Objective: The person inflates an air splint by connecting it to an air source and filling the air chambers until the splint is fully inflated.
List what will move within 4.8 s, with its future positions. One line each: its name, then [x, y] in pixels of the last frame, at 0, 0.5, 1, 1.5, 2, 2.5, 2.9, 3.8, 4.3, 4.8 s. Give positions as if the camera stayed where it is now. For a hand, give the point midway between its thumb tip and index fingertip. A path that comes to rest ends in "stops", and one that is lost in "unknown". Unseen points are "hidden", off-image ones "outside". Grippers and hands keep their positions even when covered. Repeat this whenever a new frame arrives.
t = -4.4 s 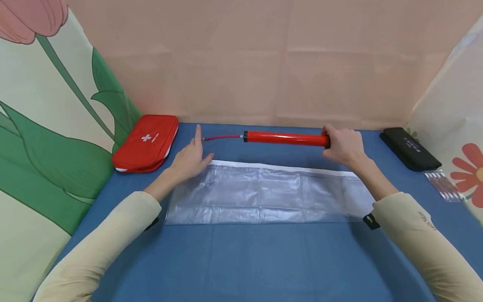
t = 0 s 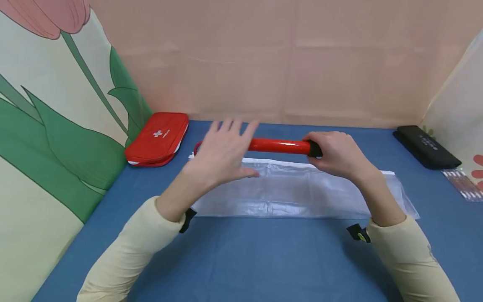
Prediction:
red hand air pump with hose: [257, 145] [238, 149] [243, 154] [233, 157] [237, 159] [240, 161] [224, 161] [238, 161] [227, 156] [233, 161]
left hand: [249, 152] [245, 156] [249, 159] [240, 163] [245, 163] [251, 165] [231, 166] [250, 165] [233, 161] [243, 164]
right hand: [303, 151] [321, 151] [302, 156] [309, 156] [305, 160] [288, 162] [311, 160] [286, 164] [304, 159] [300, 162]

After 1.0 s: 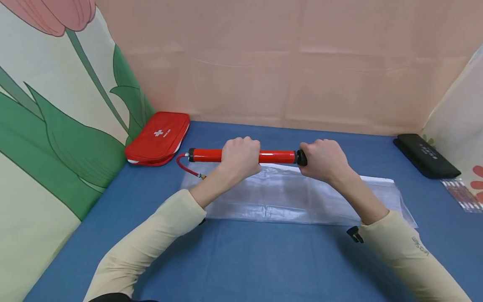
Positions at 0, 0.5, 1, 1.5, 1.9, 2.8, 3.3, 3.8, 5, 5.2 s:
red hand air pump with hose: [243, 156] [233, 159] [237, 161] [240, 163] [223, 162] [238, 163] [227, 157] [232, 163] [236, 154] [237, 151]
left hand: [249, 162] [239, 165] [245, 165] [251, 167] [231, 167] [250, 167] [233, 163] [242, 166] [242, 160] [244, 156]
right hand: [302, 161] [309, 161] [304, 164] [288, 166] [311, 164] [286, 167] [304, 163] [300, 166] [330, 157] [330, 158]

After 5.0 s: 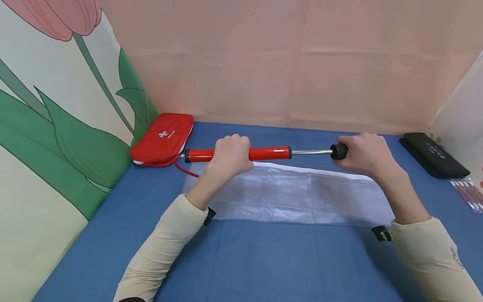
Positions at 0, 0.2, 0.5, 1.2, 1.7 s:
left hand: [245, 160] [247, 157] [248, 158] [256, 163] unknown
right hand: [334, 157] [334, 158] [320, 159] [296, 161] unknown

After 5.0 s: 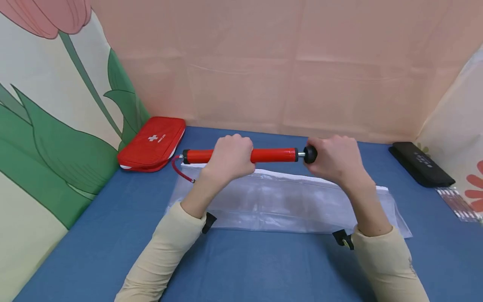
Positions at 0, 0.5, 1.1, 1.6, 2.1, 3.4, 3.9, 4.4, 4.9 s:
red hand air pump with hose: [241, 156] [238, 154] [242, 170] [241, 166] [242, 171] [242, 173] [240, 172] [244, 173] [240, 168]
left hand: [246, 163] [239, 160] [243, 174] [244, 172] [242, 176] [242, 177] [243, 176] [249, 178] [241, 173]
right hand: [307, 157] [317, 156] [294, 171] [297, 170] [306, 174] [330, 174] [316, 177] [295, 177] [325, 170]

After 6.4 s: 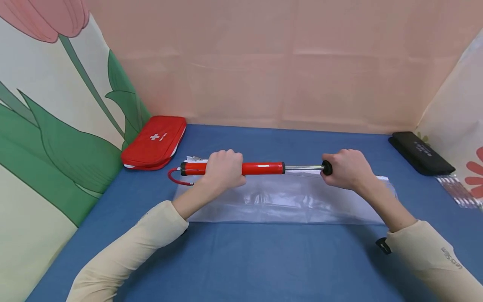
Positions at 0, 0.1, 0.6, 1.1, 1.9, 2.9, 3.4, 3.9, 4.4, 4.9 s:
red hand air pump with hose: [233, 169] [233, 168] [241, 166] [241, 167] [232, 164] [230, 168] [243, 166] [233, 165] [243, 166] [231, 166]
left hand: [236, 173] [237, 173] [245, 171] [242, 171] [235, 169] [233, 171] [251, 171] [235, 170] [247, 171] [236, 172]
right hand: [323, 170] [319, 170] [298, 168] [299, 169] [304, 172] [320, 170] [294, 170] [323, 165] [300, 170] [316, 170]

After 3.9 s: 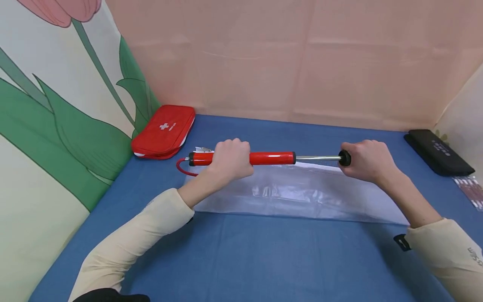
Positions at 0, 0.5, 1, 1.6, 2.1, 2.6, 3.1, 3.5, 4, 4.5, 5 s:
red hand air pump with hose: [242, 159] [252, 159] [241, 159] [254, 159] [240, 157] [250, 162] [240, 160] [257, 159] [245, 155] [249, 159] [234, 161]
left hand: [245, 163] [257, 165] [245, 165] [261, 166] [245, 163] [260, 166] [247, 165] [266, 165] [249, 160] [258, 164] [239, 165]
right hand: [335, 162] [311, 165] [328, 167] [309, 164] unknown

